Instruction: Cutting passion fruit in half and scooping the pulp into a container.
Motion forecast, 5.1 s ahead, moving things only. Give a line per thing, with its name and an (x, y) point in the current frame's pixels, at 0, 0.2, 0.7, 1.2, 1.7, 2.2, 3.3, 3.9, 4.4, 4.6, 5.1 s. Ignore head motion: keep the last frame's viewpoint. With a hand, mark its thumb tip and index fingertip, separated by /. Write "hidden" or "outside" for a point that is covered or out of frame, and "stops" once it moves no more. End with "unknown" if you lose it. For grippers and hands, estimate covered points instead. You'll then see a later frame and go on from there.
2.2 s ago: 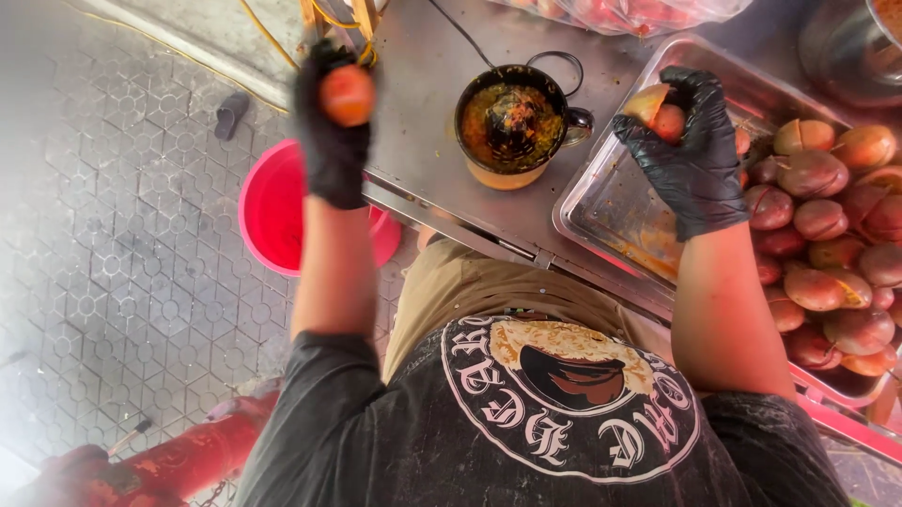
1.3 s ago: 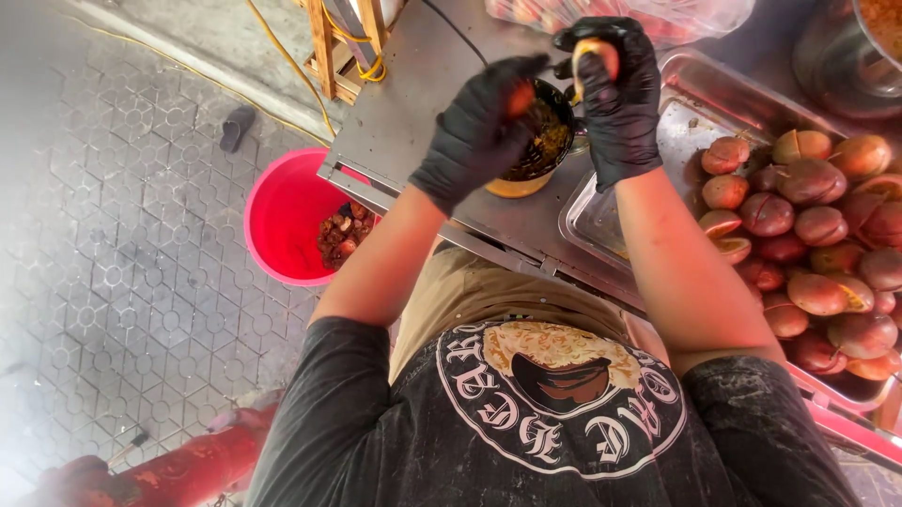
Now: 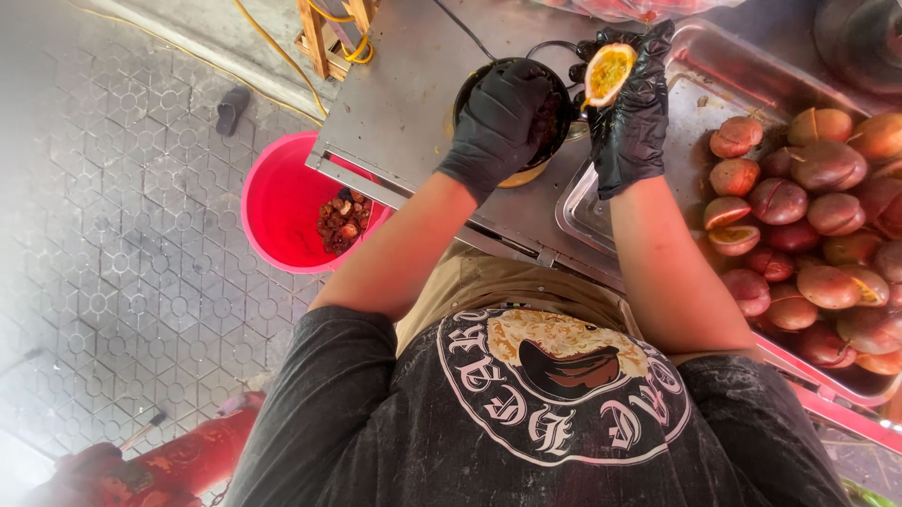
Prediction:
passion fruit half: (519, 107) (519, 104) (520, 102) (519, 101) (518, 101) (442, 65) hidden hidden hidden hidden hidden
passion fruit half: (609, 73) (605, 75) (598, 80) (600, 82) (592, 84) (521, 77) (514, 111) (520, 100) (526, 105) (523, 105) (530, 101)
passion fruit half: (736, 137) (736, 137) (736, 137) (736, 137) (736, 137) (736, 137) (736, 137) (716, 123) (706, 116) (704, 82) (669, 76)
left hand: (546, 117)/(550, 83) (534, 117)/(541, 75) (548, 100)/(553, 76) (544, 98)/(544, 69) (545, 93)/(544, 73) (403, 37)/(427, 13) (218, 109)/(197, 85) (555, 82)/(554, 73) (552, 95)/(563, 79) (553, 93)/(566, 80) (557, 93)/(565, 89)
right hand: (656, 45)/(622, 42) (651, 46)/(617, 43) (634, 52)/(617, 39) (647, 51)/(615, 42) (643, 42)/(594, 48) (523, 70)/(524, 52) (486, 138)/(487, 117) (704, 75)/(725, 71) (702, 136)/(718, 116) (683, 103)/(708, 85) (638, 98)/(667, 61)

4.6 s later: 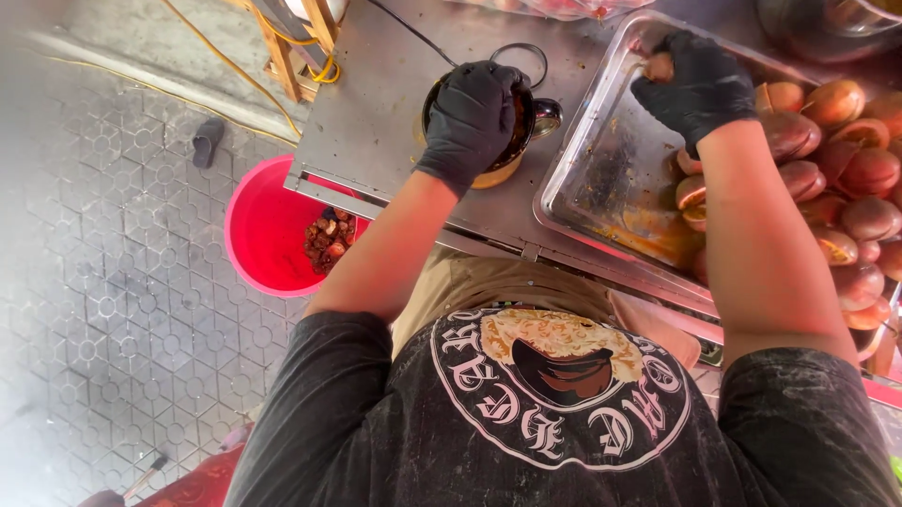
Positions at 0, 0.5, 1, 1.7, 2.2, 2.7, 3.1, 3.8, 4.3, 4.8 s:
passion fruit half: (482, 110) (487, 105) (318, 97) hidden hidden hidden hidden hidden hidden hidden
passion fruit half: (658, 68) (618, 69) (567, 89) (474, 78) (494, 67) (504, 58) (544, 42) (553, 45) (541, 46) (537, 47)
passion fruit half: hidden hidden hidden (468, 79) (456, 56) (441, 47) (470, 73) (485, 101) (482, 101) (475, 102)
left hand: (510, 95)/(520, 81) (513, 95)/(520, 90) (258, 76)/(288, 52) (488, 100)/(463, 31) (449, 63)/(451, 17) (398, 55)/(437, 31) (474, 81)/(477, 45) (499, 102)/(506, 72) (500, 90)/(503, 71) (495, 111)/(490, 69)
right hand: (641, 91)/(663, 71) (592, 92)/(615, 54) (575, 77)/(578, 47) (490, 48)/(488, 33) (505, 33)/(495, 29) (520, 14)/(496, 30) (561, 1)/(528, 30) (577, 13)/(543, 27) (575, 23)/(547, 23) (572, 24)/(544, 23)

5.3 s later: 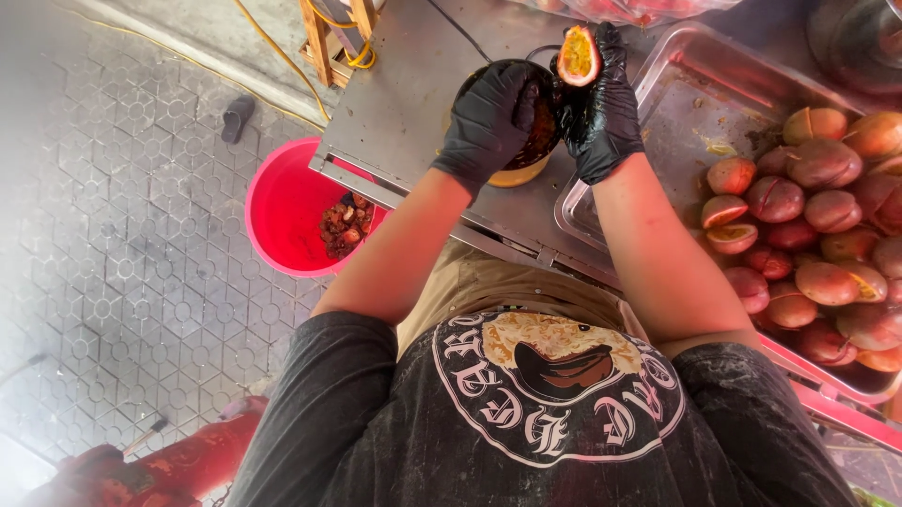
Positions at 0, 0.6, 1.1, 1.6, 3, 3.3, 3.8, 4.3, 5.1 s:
passion fruit half: (578, 56) (578, 55) (578, 53) (558, 58) (505, 107) (510, 102) (507, 101) (507, 105) (517, 103)
passion fruit half: (510, 106) (505, 103) (508, 104) (476, 76) hidden hidden hidden hidden hidden
left hand: (526, 94)/(535, 70) (523, 95)/(522, 63) (525, 103)/(525, 68) (459, 55)/(477, 42) (208, 152)/(201, 130) (236, 125)/(230, 89) (264, 121)/(262, 83) (289, 125)/(298, 85) (458, 84)/(463, 51)
right hand: (614, 34)/(586, 32) (616, 34)/(581, 31) (612, 32)/(583, 30) (587, 31)/(570, 22) (496, 123)/(483, 103) (499, 113)/(484, 95) (494, 116)/(489, 94) (495, 116)/(484, 95) (502, 115)/(502, 68)

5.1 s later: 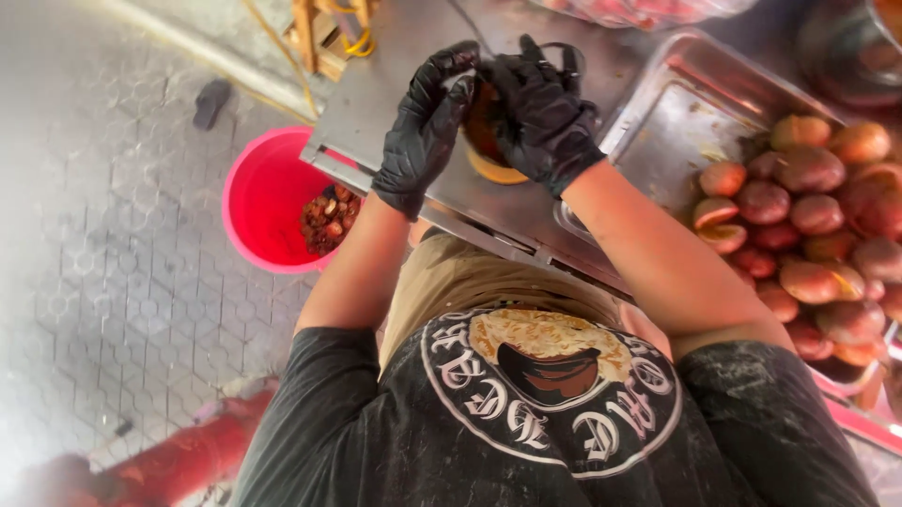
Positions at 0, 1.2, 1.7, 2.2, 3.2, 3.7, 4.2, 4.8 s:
passion fruit half: (516, 107) (503, 114) (501, 108) (434, 70) hidden hidden hidden hidden
large purple passion fruit half: (810, 170) (800, 91) (688, 103) (614, 88) (527, 45) (543, 32) (563, 30) (590, 24)
large purple passion fruit half: hidden hidden hidden hidden (516, 47) (490, 63) (477, 53) (512, 98)
left hand: (459, 87)/(465, 54) (550, 106)/(532, 109) (535, 109)/(532, 93) (414, 34)/(443, 31) (502, 55)/(518, 26) (451, 40)/(497, 25) (446, 41)/(479, 17) (555, 108)/(540, 94)
right hand: (501, 119)/(502, 72) (759, 117)/(802, 83) (690, 100)/(697, 75) (662, 43)/(614, 61) (512, 72)/(521, 15) (585, 3)/(534, 8) (588, 29)/(566, 11) (625, 26)/outside

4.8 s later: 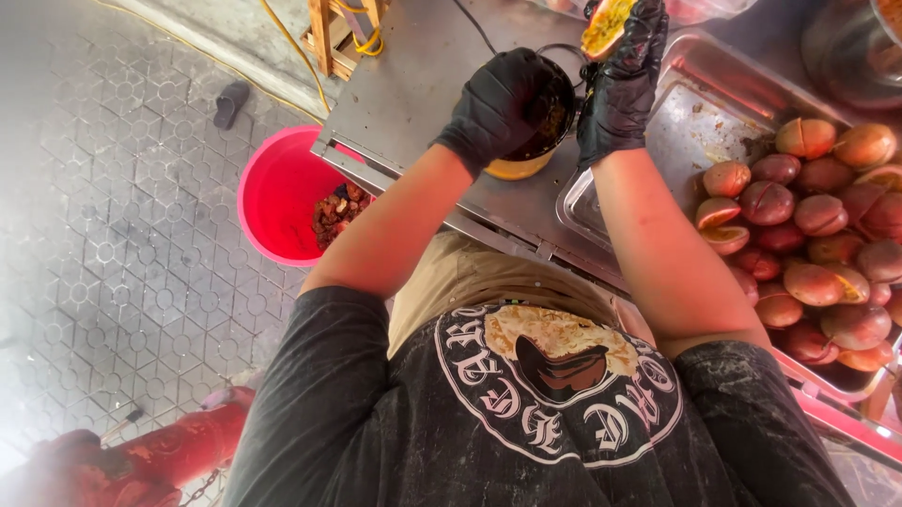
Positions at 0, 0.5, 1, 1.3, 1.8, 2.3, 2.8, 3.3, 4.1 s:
large purple passion fruit half: (607, 25) (615, 35) (607, 41) (603, 42) (586, 52) (586, 55) (588, 54) (599, 49) (552, 63)
large purple passion fruit half: (524, 99) (523, 101) (520, 96) (517, 99) (518, 99) (518, 99) (521, 97) (521, 94) (454, 57)
left hand: (568, 111)/(553, 95) (568, 104)/(555, 97) (562, 82)/(547, 95) (554, 82)/(547, 89) (555, 84)/(552, 90) (563, 80)/(559, 85) (562, 74)/(551, 78) (568, 77)/(554, 82) (401, 15)/(438, 25)
right hand: (643, 28)/outside (651, 44)/(641, 7) (647, 41)/(624, 18) (643, 39)/(620, 18) (621, 50)/(614, 21) (624, 48)/(605, 27) (625, 45)/(606, 25) (642, 42)/(620, 21) (537, 63)/(536, 45)

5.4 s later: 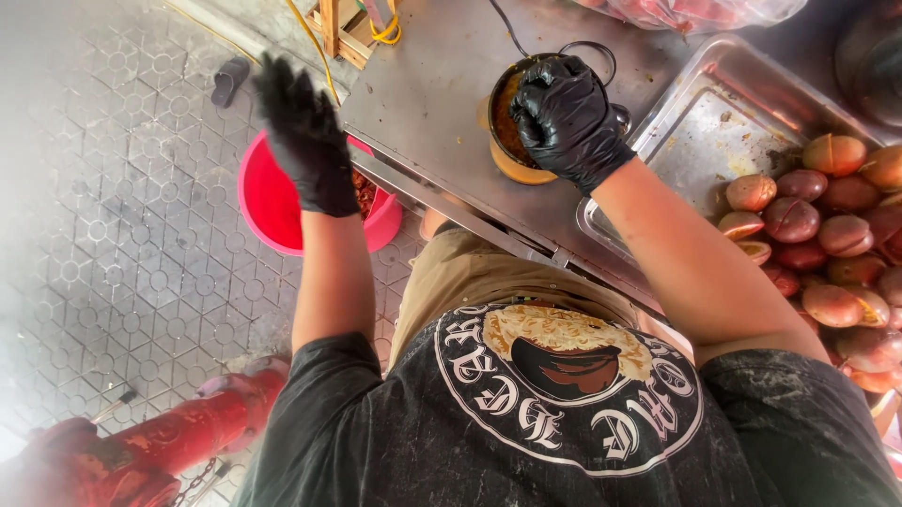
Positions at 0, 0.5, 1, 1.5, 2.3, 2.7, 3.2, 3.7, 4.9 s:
large purple passion fruit half: (547, 101) (550, 103) (550, 101) (561, 104) (557, 104) (559, 101) (563, 87) (551, 58) hidden
orange-red passion fruit: (750, 193) (750, 193) (739, 176) (829, 75) (790, 79) (759, 100) (743, 109) (678, 110) (575, 73)
left hand: (262, 89)/(274, 68) (565, 76)/(570, 43) (584, 90)/(575, 84) (596, 96)/(605, 88) (593, 108)/(592, 106) (592, 102)/(600, 81) (579, 108)/(581, 90) (562, 62)/(560, 45) (569, 119)/(578, 39)
right hand: (523, 118)/(521, 99) (652, 71)/(684, 32) (716, 194)/(734, 179) (805, 66)/(819, 62) (841, 64)/(781, 64) (795, 84)/(745, 83) (777, 94)/(733, 91) (723, 99)/(680, 94) (584, 77)/(585, 60)

